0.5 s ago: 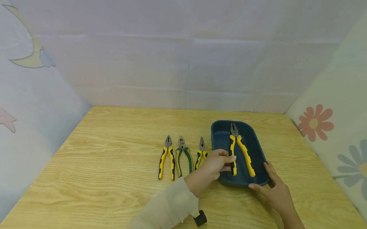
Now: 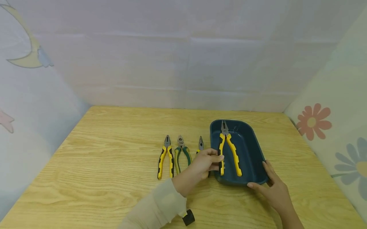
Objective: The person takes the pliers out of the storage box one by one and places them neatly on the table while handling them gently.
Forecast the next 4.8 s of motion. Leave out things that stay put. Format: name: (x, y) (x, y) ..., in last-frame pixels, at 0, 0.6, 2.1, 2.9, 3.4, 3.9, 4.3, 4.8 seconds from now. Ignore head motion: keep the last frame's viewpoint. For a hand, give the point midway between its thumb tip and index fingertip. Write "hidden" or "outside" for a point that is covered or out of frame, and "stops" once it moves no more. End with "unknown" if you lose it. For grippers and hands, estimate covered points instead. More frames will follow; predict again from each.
large yellow and black pliers: (228, 146) (217, 148) (191, 154) (175, 154) (167, 154) (158, 154) (151, 153) (146, 154)
left hand: (227, 156) (217, 158) (189, 163) (173, 164) (166, 165) (158, 164) (151, 163) (145, 165)

